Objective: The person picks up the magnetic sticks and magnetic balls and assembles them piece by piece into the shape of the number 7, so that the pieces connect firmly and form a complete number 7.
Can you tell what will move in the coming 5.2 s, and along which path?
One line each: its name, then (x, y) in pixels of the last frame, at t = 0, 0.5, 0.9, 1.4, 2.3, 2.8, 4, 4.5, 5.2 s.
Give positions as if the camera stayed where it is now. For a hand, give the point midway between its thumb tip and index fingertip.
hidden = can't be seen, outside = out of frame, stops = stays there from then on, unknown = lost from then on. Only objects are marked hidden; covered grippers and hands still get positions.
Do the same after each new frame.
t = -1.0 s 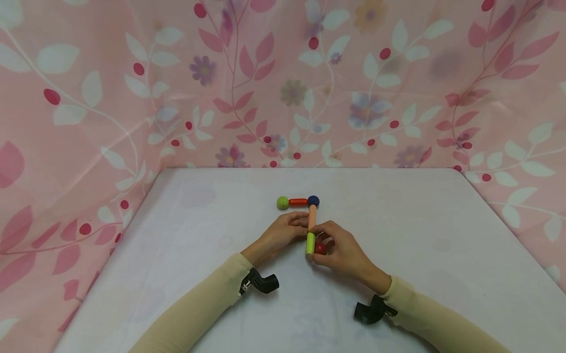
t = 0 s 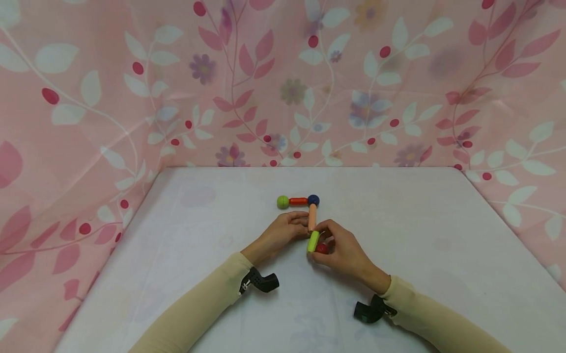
lime green magnetic stick: (313, 242) (319, 231) (323, 228) (331, 226) (323, 219) (319, 231) (309, 242) stops
right hand: (310, 244) (314, 235) (319, 230) (326, 228) (324, 219) (318, 233) (310, 244) stops

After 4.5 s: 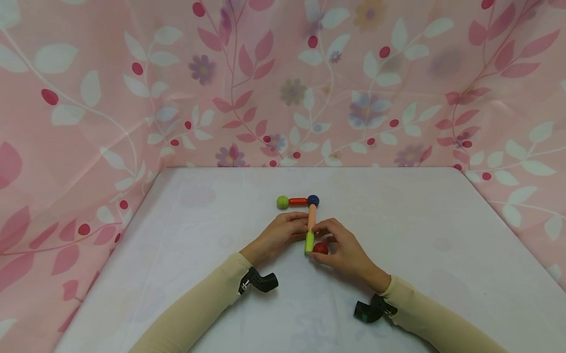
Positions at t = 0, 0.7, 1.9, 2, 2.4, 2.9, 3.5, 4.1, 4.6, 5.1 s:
red magnetic ball: (320, 249) (320, 249) (321, 249) (322, 250) (316, 255) (312, 260) stops
right hand: (310, 245) (308, 244) (319, 253) (318, 254) (313, 260) (309, 263) stops

